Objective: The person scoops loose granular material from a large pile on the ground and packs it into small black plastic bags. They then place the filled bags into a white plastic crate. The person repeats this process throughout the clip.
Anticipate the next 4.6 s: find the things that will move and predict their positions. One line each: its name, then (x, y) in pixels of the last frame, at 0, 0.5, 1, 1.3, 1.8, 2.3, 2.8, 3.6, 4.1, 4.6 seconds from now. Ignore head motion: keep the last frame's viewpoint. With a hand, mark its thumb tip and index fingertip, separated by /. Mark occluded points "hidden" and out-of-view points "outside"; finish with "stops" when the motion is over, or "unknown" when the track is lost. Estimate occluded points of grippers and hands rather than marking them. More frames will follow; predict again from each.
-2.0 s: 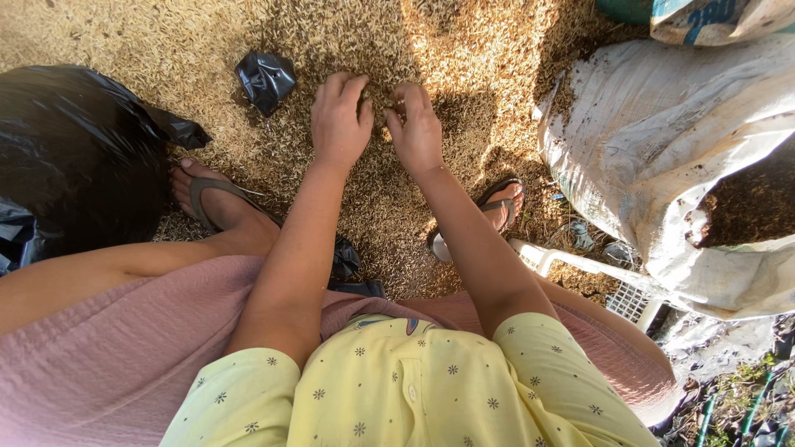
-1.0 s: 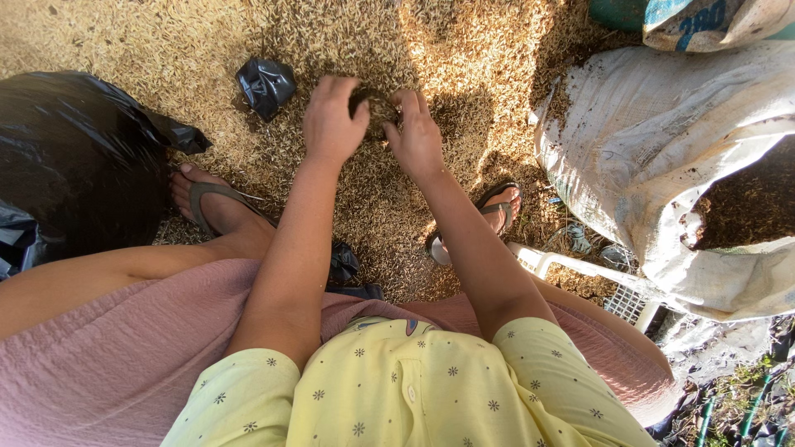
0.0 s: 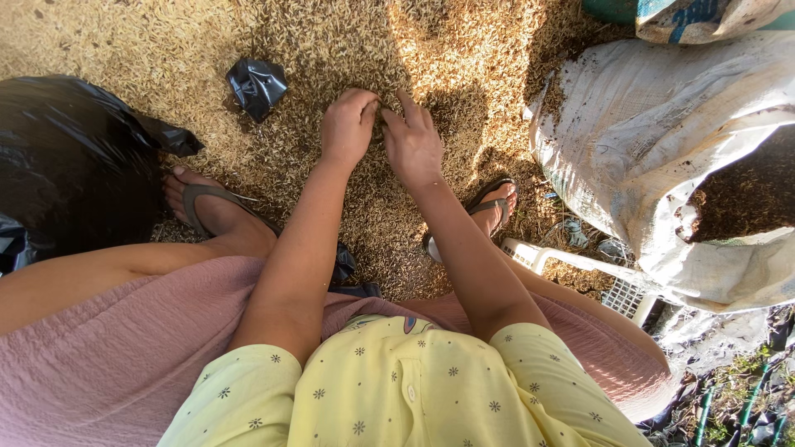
left hand: (375, 103)/(377, 102) (363, 106)/(357, 100) (359, 113)/(364, 109) (356, 125)/(359, 101) (359, 111)/(344, 99) (362, 115)/(353, 104) (362, 120)/(348, 103) (360, 118)/(348, 112) (352, 128)/(336, 108) (350, 124)/(343, 100)
right hand: (390, 127)/(389, 111) (420, 75)/(443, 28) (406, 104)/(412, 83) (383, 107)/(385, 82) (387, 118)/(387, 103) (376, 122)/(386, 90) (370, 135)/(395, 110) (393, 99)/(398, 76) (413, 109)/(413, 100) (371, 122)/(366, 113)

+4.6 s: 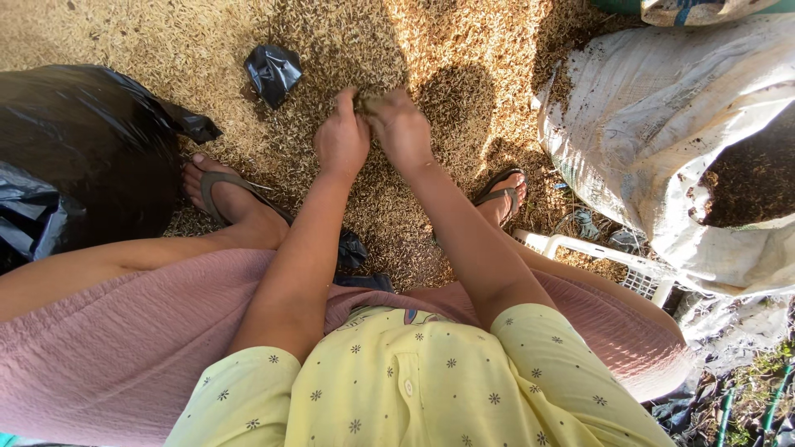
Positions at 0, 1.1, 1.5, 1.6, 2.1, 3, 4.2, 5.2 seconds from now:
small black plastic bag: (369, 103) hidden hidden hidden (599, 261) hidden hidden hidden
small black plastic bag: (350, 251) (350, 251) hidden hidden hidden (538, 141) outside outside
left hand: (355, 116)/(349, 92) (379, 196)/(367, 170) (321, 222)/(324, 207) (321, 219)/(317, 206) (337, 184)/(323, 167) (485, 94)/(483, 83) outside outside
right hand: (376, 114)/(371, 105) (576, 137)/(563, 138) (749, 320)/(739, 309) (736, 325)/(726, 314) (603, 273)/(602, 273) (790, 316)/outside (365, 136)/(349, 128) (407, 89)/(401, 46)

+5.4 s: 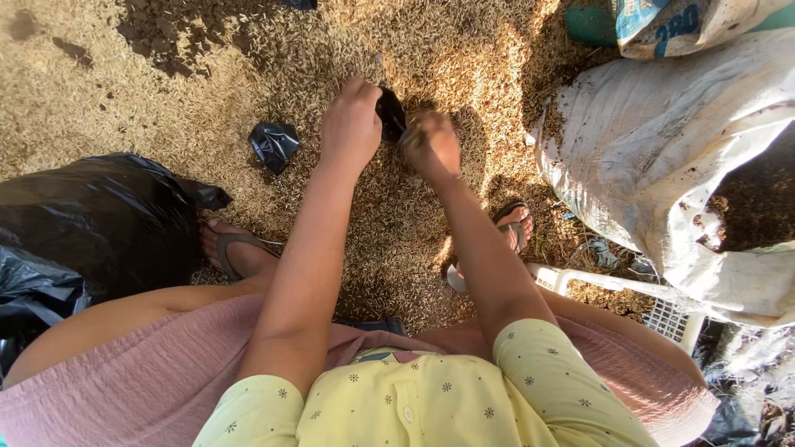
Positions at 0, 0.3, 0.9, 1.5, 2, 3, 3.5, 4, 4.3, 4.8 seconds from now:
small black plastic bag: (388, 115) (406, 127) (401, 129) (398, 132) (400, 125) (396, 133) (388, 131) (391, 128) (394, 133) (389, 136)
left hand: (369, 112)/(375, 99) (389, 125)/(397, 112) (386, 132)/(394, 110) (384, 143)/(388, 122) (387, 137)/(394, 116) (384, 134)/(380, 120) (385, 122)/(381, 125) (386, 122)/(378, 118) (389, 120)/(387, 124) (370, 134)/(367, 127)
right hand: (414, 148)/(414, 128) (438, 105)/(429, 96) (424, 145)/(407, 125) (433, 134)/(454, 95) (434, 95)/(426, 94) (402, 145)/(417, 133) (389, 136)/(388, 133) (402, 139)/(411, 117) (396, 138)/(398, 131) (403, 141)/(409, 119)

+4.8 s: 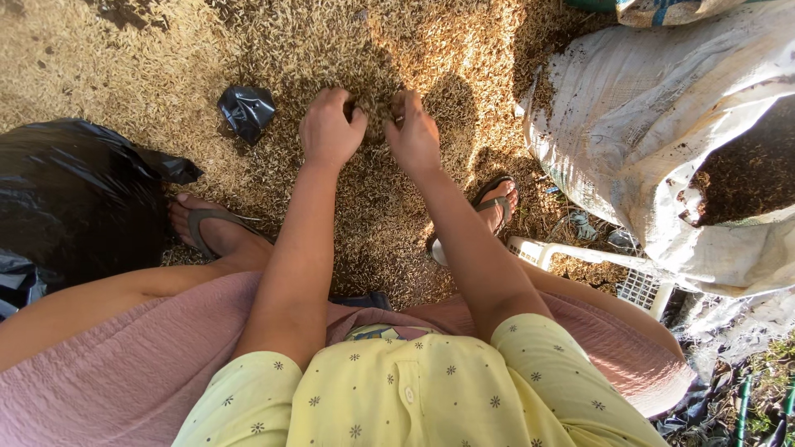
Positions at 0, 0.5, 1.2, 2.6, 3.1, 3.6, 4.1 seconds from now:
left hand: (353, 113)/(350, 106) (366, 107)/(369, 105) (369, 123)/(351, 103) (350, 116)/(346, 104) (368, 144)/(363, 166) (372, 130)/(369, 149) (366, 114)/(362, 101)
right hand: (388, 121)/(395, 99) (377, 113)/(380, 109) (634, 43)/(607, 32) (358, 113)/(353, 111) (371, 142)/(375, 108) (394, 124)/(394, 101) (371, 117)/(376, 103)

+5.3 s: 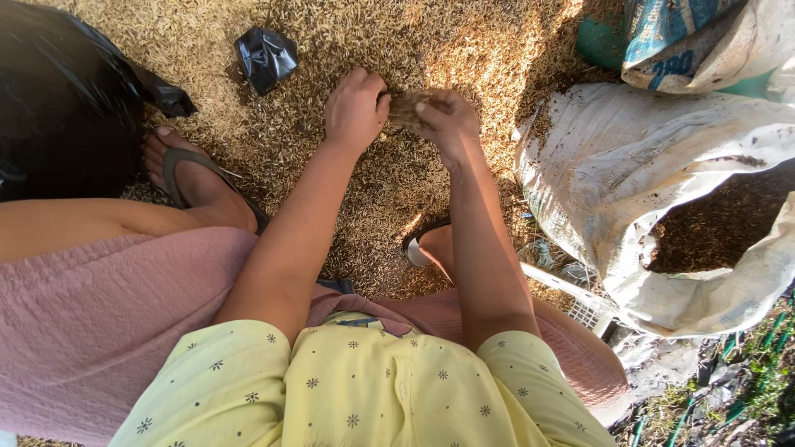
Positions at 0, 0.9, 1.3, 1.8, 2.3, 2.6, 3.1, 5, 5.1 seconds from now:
small black plastic bag: (393, 107) (393, 109) (392, 111) (395, 108) (388, 111) (412, 107) hidden hidden hidden
small black plastic bag: (266, 57) (266, 57) (266, 57) (266, 57) (266, 57) (266, 57) (266, 57) (340, 41) (345, 63)
left hand: (384, 98)/(379, 94) (393, 115)/(379, 99) (390, 114)/(374, 103) (400, 126)/(396, 143) (383, 116)/(373, 97) (414, 99)/(402, 87) (338, 20)/outside (316, 86)/(313, 68) (335, 99)/(335, 81)
right hand: (421, 104)/(422, 96) (404, 114)/(415, 99) (399, 107)/(402, 104) (399, 125)/(401, 98) (399, 113)/(404, 100) (430, 95)/(425, 94) (718, 270)/(698, 263) (684, 348)/(689, 338) (730, 339)/(727, 327)

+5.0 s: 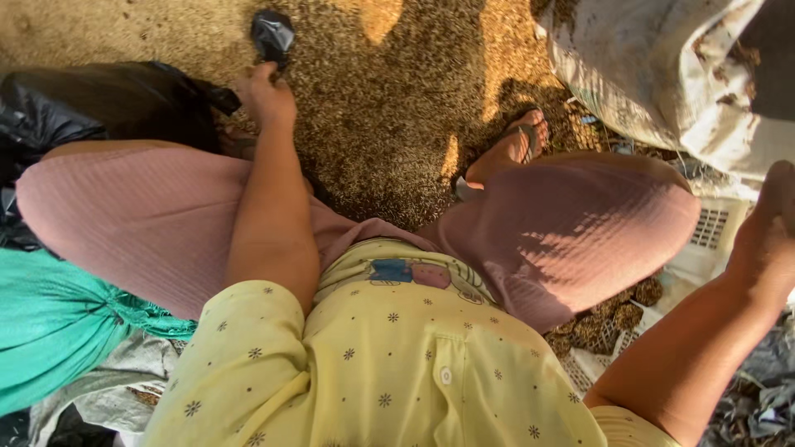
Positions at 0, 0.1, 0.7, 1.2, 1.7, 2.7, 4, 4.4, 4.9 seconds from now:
small black plastic bag: (271, 36) (270, 48) (341, 52) (328, 20) (344, 67) (369, 45) (360, 65) (374, 76) (371, 77)
left hand: (281, 84)/(276, 72) (292, 85)/(288, 72) (326, 48)/(343, 45) (354, 40)/outside (316, 40)/(312, 46) (342, 34)/(361, 19) (356, 84)/(356, 64) (370, 94)/(368, 70) (369, 92)/(368, 62)
right hand: (764, 180)/(766, 165) (753, 114)/(739, 100) (363, 89)/(355, 49) (354, 10)/outside (379, 46)/(377, 18) (395, 66)/(393, 53) (410, 58)/(416, 49) (381, 48)/(373, 48) (389, 87)/(374, 68)

